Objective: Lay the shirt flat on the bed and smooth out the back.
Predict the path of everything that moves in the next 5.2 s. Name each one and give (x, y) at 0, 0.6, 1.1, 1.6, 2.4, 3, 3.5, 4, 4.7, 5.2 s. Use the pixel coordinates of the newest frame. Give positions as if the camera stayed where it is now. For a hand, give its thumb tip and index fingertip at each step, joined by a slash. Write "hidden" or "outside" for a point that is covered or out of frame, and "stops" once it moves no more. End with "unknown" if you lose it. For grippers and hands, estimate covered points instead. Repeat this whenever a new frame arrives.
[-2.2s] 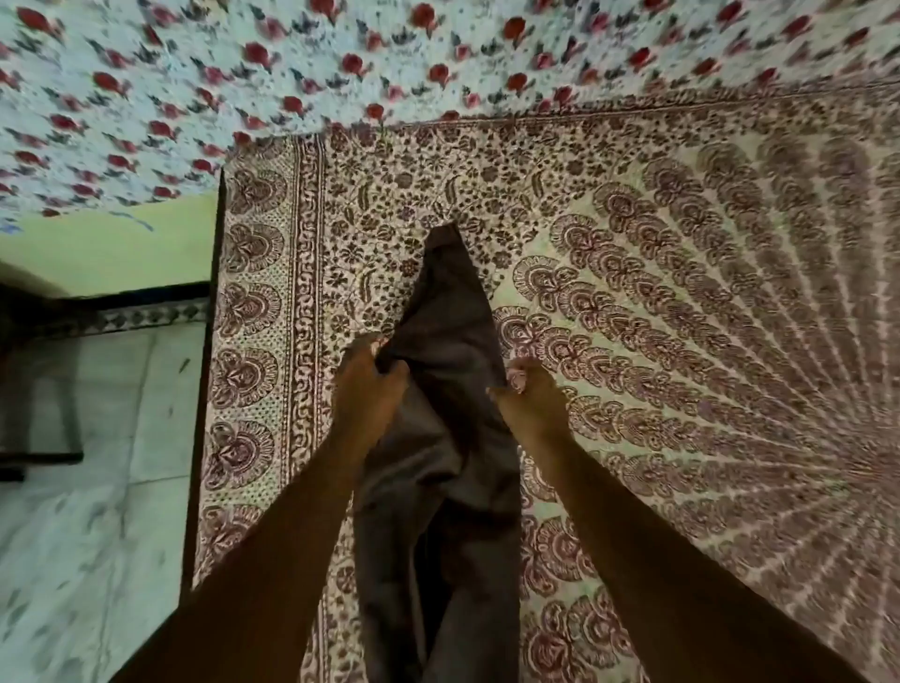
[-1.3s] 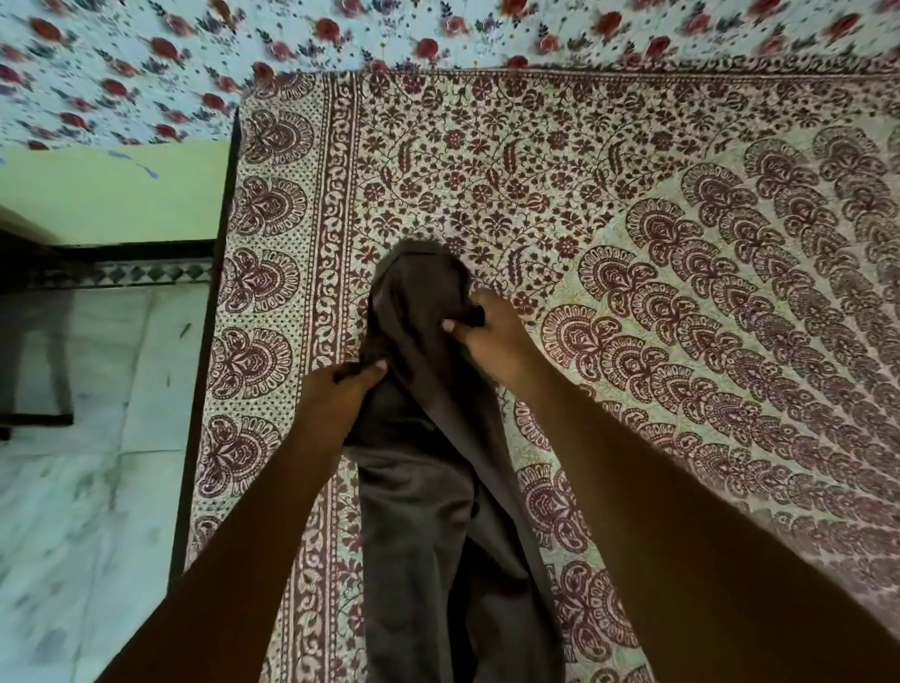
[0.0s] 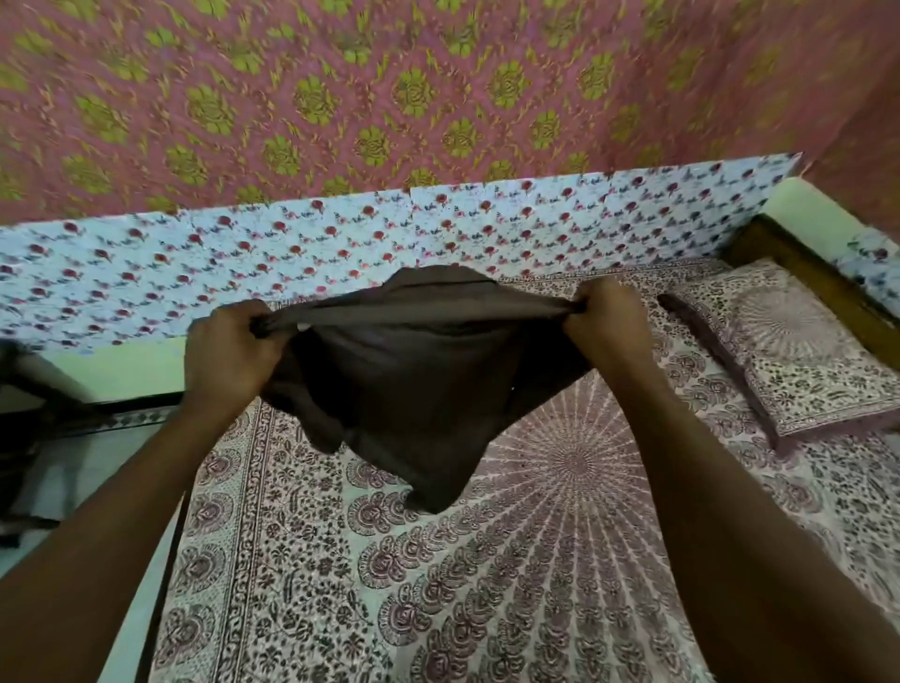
dark brown long-sleeved shirt: (422, 377) (529, 425) (559, 649) (564, 562) (526, 482) (488, 463) (489, 457) (492, 471) (498, 493) (501, 501)
left hand: (297, 321)/(281, 337) (281, 322)/(276, 311) (367, 587)/(379, 592) (390, 430)/(422, 404) (425, 434)/(411, 406) (428, 396)/(415, 383) (454, 401)/(442, 393) (463, 432)/(447, 411) (440, 483)/(423, 458) (449, 539)/(426, 511)
right hand: (575, 324)/(575, 324) (748, 340)/(739, 326) (895, 560)/outside (716, 407)/(745, 379) (578, 393)/(577, 382) (515, 373)/(522, 365) (480, 396)/(484, 379) (475, 425)/(480, 401) (538, 459)/(549, 436) (536, 489)/(545, 463)

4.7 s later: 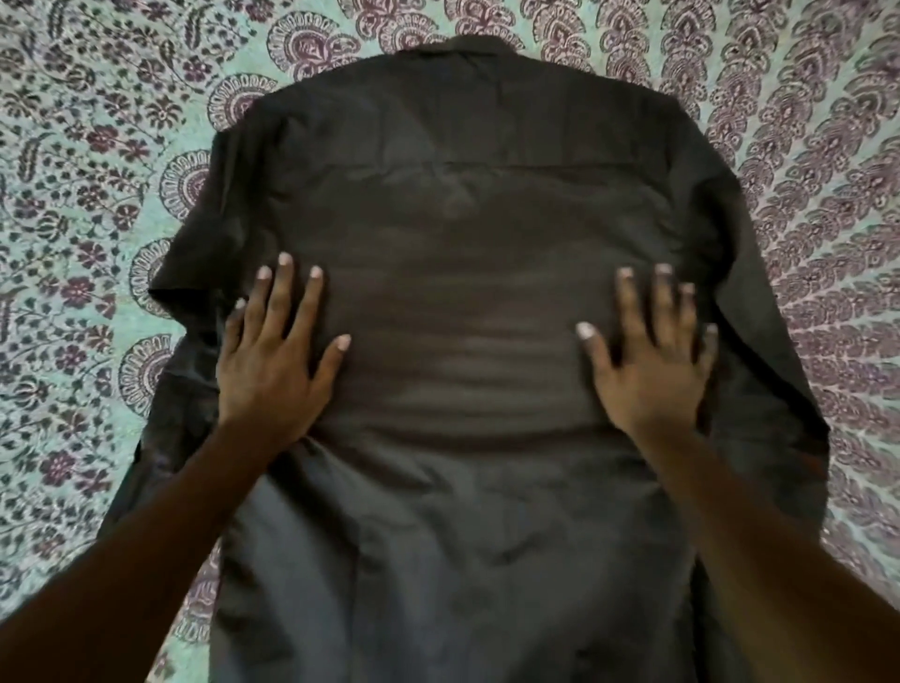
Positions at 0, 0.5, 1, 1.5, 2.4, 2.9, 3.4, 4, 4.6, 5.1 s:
dark brown long-sleeved shirt: (471, 387) (473, 403) (465, 437) (453, 442) (476, 467) (477, 464) (482, 456) (461, 453) (488, 457) (608, 534)
left hand: (341, 340)/(310, 276) (335, 464)/(291, 401) (349, 577)/(311, 498) (351, 609)/(313, 544) (395, 676)/(362, 578) outside/(229, 655) (334, 665)/(257, 603) (522, 682)/(491, 589) (695, 639)/(684, 533) (754, 568)/(720, 508)
right hand: (586, 329)/(631, 279) (561, 396)/(601, 342) (565, 519)/(614, 457) (509, 601)/(548, 530) outside outside/(616, 662) (473, 651)/(513, 586) (617, 615)/(654, 553) (798, 593)/(840, 573) outside

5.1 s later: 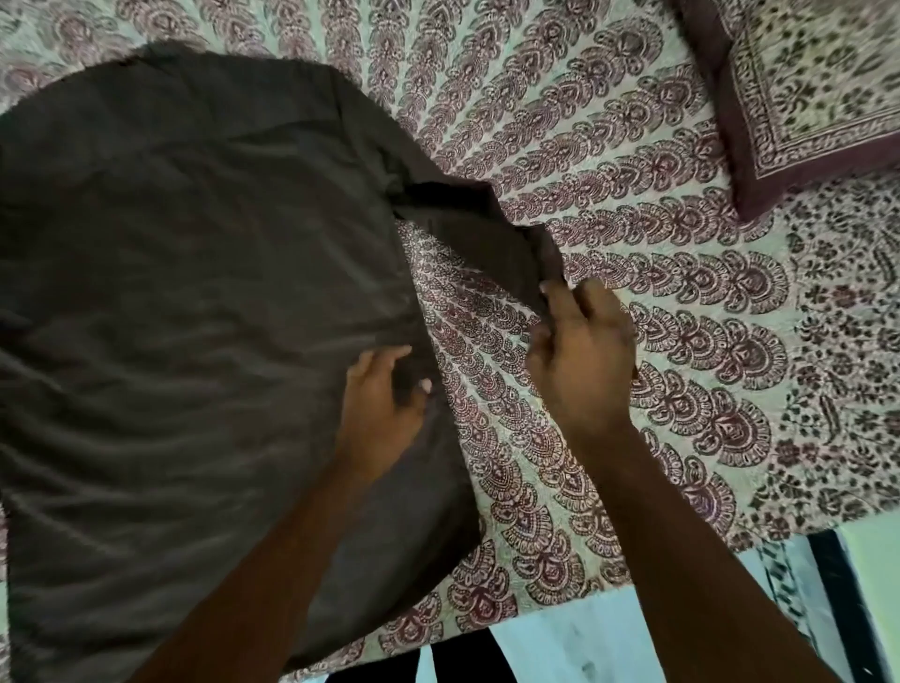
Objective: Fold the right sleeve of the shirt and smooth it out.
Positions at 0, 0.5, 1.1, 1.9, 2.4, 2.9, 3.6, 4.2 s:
dark brown long-sleeved shirt: (211, 352) (219, 340) (242, 327) (352, 211) (379, 202) (347, 218) (249, 276) (249, 276)
left hand: (427, 383)/(409, 352) (471, 326)/(449, 315) (529, 274)/(516, 223) (515, 143)/(509, 114) (543, 167)/(526, 167) (587, 172)/(576, 135) (299, 189)/(269, 167) (296, 198)/(266, 164)
right hand: (549, 326)/(554, 284) (527, 358)/(551, 337) (598, 333)/(611, 335) (785, 134)/(794, 130) (768, 108)/(772, 84) (632, 188)/(629, 165) (387, 167)/(386, 133) (372, 126)/(394, 91)

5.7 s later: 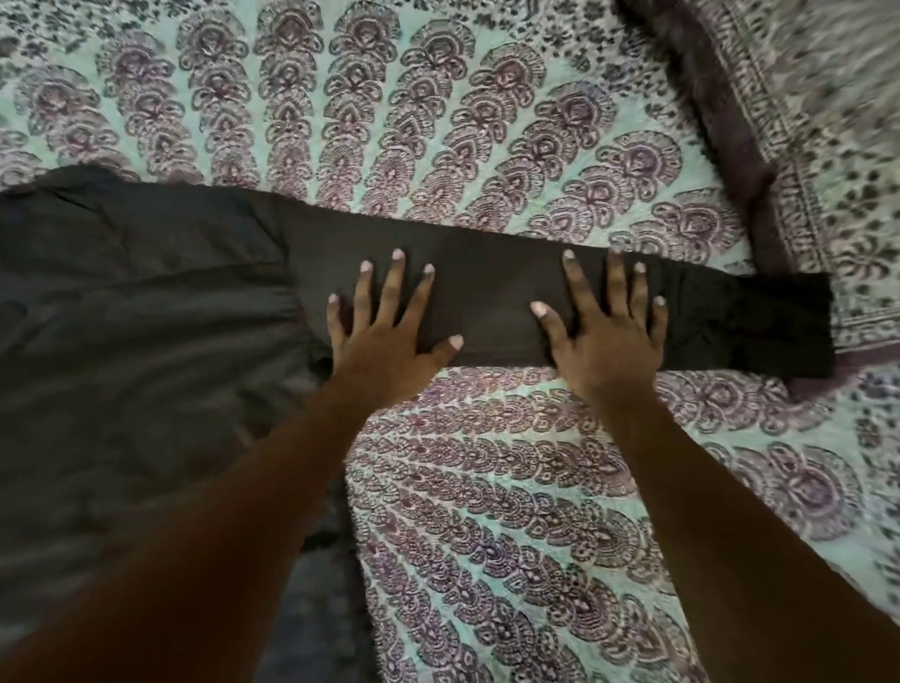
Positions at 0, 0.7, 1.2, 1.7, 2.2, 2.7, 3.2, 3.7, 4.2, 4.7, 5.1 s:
dark brown long-sleeved shirt: (155, 408) (155, 408) (155, 408) (155, 408) (155, 408) (155, 408) (155, 408) (63, 584) (42, 649) (64, 619) (90, 579)
left hand: (458, 337)/(429, 269) (470, 338)/(431, 266) (464, 340)/(429, 268) (365, 561)/(329, 483) (217, 577)/(167, 511) (225, 660)/(173, 571) outside/(180, 646) outside outside outside outside
right hand: (541, 308)/(574, 260) (654, 316)/(686, 270) (516, 293)/(540, 240) (343, 327)/(355, 265) (336, 523)/(287, 464) (245, 520)/(217, 455) (208, 546)/(200, 460) outside/(257, 590) outside outside outside

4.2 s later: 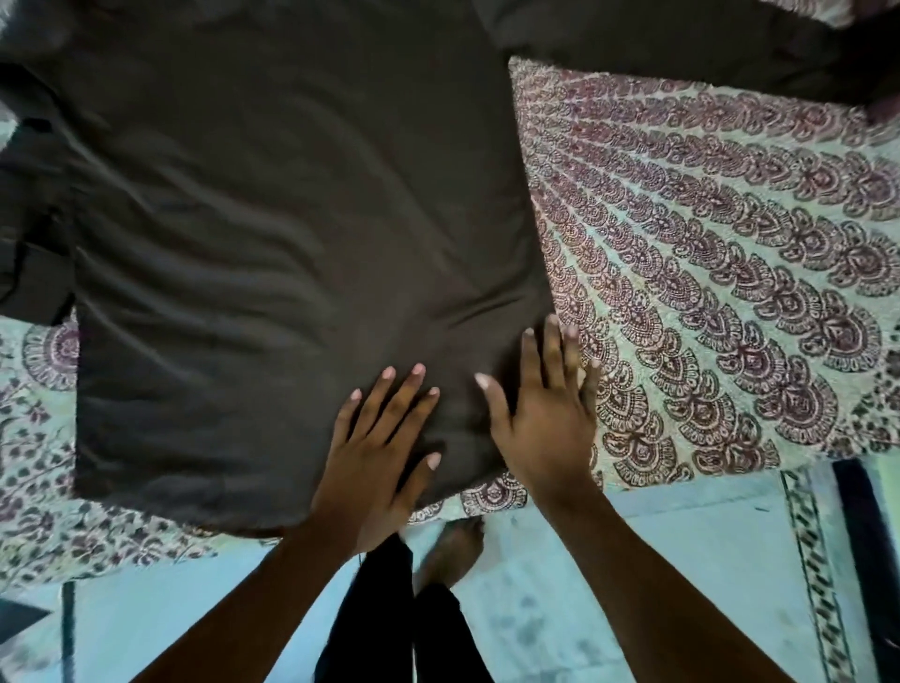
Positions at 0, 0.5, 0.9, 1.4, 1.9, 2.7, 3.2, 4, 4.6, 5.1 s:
dark brown long-sleeved shirt: (302, 218) (300, 222) (314, 201) (314, 201) (314, 201) (314, 201) (314, 201) (314, 201) (314, 201) (291, 148)
left hand: (432, 451)/(430, 392) (329, 365)/(304, 308) (337, 368)/(308, 302) (343, 371)/(311, 299) (340, 373)/(313, 303) (112, 428)/(106, 353) (74, 386)/(74, 326) (62, 197)/(52, 138) (76, 196)/(61, 140) (34, 178)/(7, 157)
right hand: (491, 373)/(533, 331) (438, 350)/(494, 313) (362, 310)/(403, 258) (382, 327)/(436, 276) (454, 371)/(532, 348) (224, 495)/(206, 429) (161, 430)/(139, 369) (120, 368)/(94, 305) (113, 169)/(106, 113) (80, 104)/(102, 68)

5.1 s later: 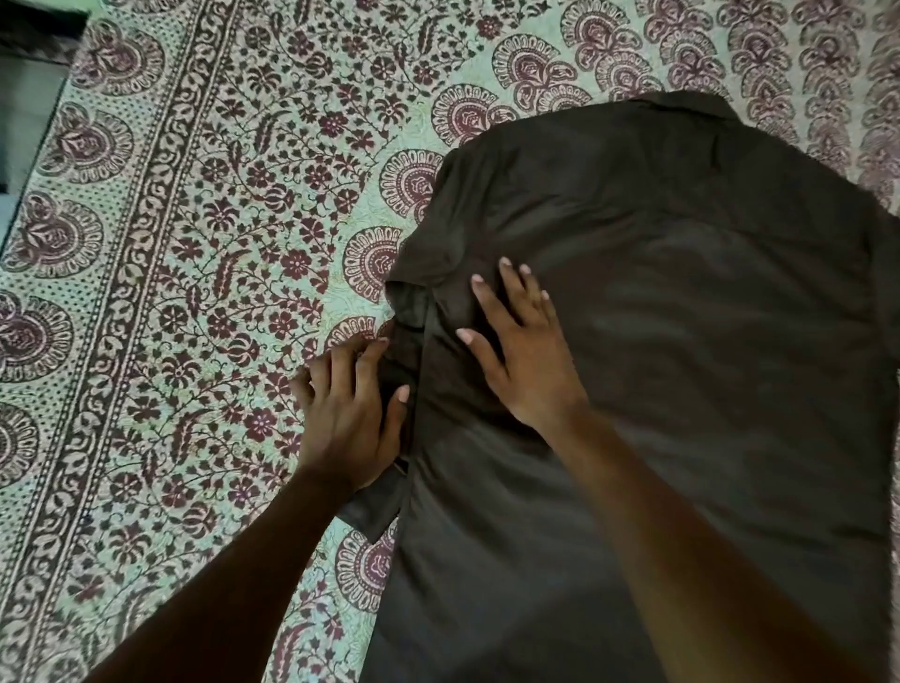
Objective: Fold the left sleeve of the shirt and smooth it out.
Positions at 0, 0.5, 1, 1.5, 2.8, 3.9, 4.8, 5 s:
dark brown long-sleeved shirt: (647, 415) (618, 435) (492, 368) (412, 309) (461, 324) (509, 301) stops
left hand: (397, 382)/(370, 343) (228, 296)/(238, 291) (55, 188)/(60, 213) (8, 205)/(9, 220) (137, 234)/(152, 198) (350, 188)/(344, 159) (126, 265)/(101, 213) (52, 277)/(19, 230)
right hand: (468, 328)/(483, 278) (404, 389)/(410, 375) (183, 262)/(208, 294) (170, 296)/(162, 295) (293, 213)/(362, 176) (488, 227)/(556, 185) (167, 240)/(219, 174) (158, 217)/(245, 172)

